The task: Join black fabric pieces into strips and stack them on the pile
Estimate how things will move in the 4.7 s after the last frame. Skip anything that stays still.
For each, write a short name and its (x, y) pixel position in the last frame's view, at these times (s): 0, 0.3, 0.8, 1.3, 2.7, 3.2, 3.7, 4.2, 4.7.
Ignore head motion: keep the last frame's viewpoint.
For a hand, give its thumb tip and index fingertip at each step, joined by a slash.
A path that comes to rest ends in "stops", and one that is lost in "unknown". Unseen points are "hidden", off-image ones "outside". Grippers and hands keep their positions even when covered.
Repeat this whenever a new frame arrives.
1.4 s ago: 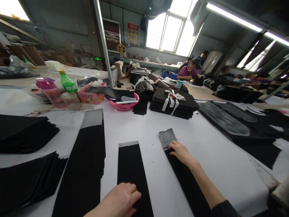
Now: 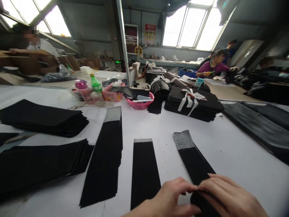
curved black fabric piece: (205, 204) (177, 194) (196, 202) (190, 216) (177, 197) (166, 197) (154, 198) (143, 198) (143, 192)
left hand: outside/(199, 193) (166, 187)/(170, 195) outside outside unknown
right hand: (207, 195)/(202, 193) (188, 179)/(189, 181) (201, 163)/(200, 159) (187, 170)/(186, 163) (184, 172)/(181, 164) unknown

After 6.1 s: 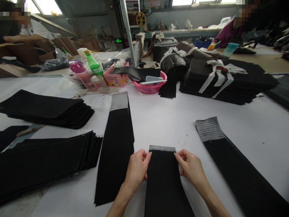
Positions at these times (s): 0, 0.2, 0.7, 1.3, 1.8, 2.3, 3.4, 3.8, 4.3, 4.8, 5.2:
curved black fabric piece: (166, 188) (164, 187) (165, 186) (165, 186) (165, 187) (165, 188) (164, 195) (165, 196) (166, 198) (166, 201) (166, 204)
left hand: (152, 152)/(148, 163) (152, 153)/(148, 163) (152, 153)/(148, 164) (152, 152)/(148, 164) (151, 152)/(148, 163) (152, 153)/(148, 163) (154, 158)/(160, 150) (151, 158)/(160, 150) (151, 155)/(158, 151) (153, 149)/(154, 146) (157, 151)/(159, 150)
right hand: (175, 154)/(177, 161) (175, 154)/(177, 161) (175, 154)/(177, 160) (176, 154)/(178, 161) (175, 154)/(177, 160) (176, 154)/(178, 159) (171, 157)/(166, 151) (178, 158)/(173, 153) (166, 150)/(165, 150) stops

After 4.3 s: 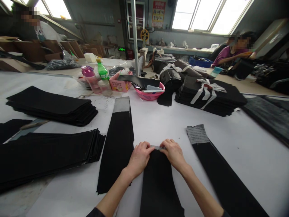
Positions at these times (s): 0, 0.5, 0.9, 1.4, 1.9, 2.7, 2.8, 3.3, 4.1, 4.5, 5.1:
left hand: (149, 152)/(155, 149) (151, 148)/(152, 145) (154, 150)/(156, 149) (155, 151)/(157, 149) (154, 152)/(157, 149) (155, 153)/(160, 148) (155, 153)/(162, 148) (155, 153)/(162, 148) (150, 149)/(152, 150) (149, 150)/(153, 149) (147, 151)/(152, 147)
right hand: (162, 149)/(161, 149) (161, 149)/(161, 147) (162, 149)/(161, 148) (163, 151)/(158, 149) (164, 152)/(157, 148) (169, 153)/(164, 150) (170, 152)/(164, 150) (177, 153)/(169, 151) (161, 152)/(154, 146) stops

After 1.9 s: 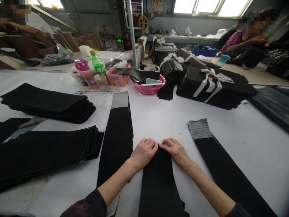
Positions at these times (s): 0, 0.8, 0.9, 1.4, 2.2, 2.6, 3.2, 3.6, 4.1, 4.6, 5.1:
left hand: (154, 148)/(157, 145) (154, 149)/(161, 144) (155, 149)/(162, 144) (155, 149)/(162, 144) (150, 145)/(152, 146) (149, 147)/(153, 145) (147, 147)/(152, 143) (146, 147)/(152, 143) (144, 149)/(150, 145) (145, 149)/(152, 143) (146, 149)/(154, 144)
right hand: (164, 148)/(157, 144) (170, 148)/(164, 146) (171, 148)/(165, 146) (178, 149)/(170, 147) (161, 148)/(154, 142) (162, 147)/(153, 143) (163, 147)/(153, 142) (163, 147)/(152, 142) (163, 148)/(153, 143) (166, 149)/(159, 145) (172, 150)/(164, 145)

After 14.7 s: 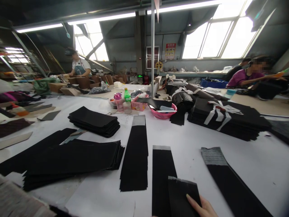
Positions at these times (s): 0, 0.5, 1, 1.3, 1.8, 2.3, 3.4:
curved black fabric piece: hidden (211, 214) outside outside (198, 212) (173, 212) (168, 200)

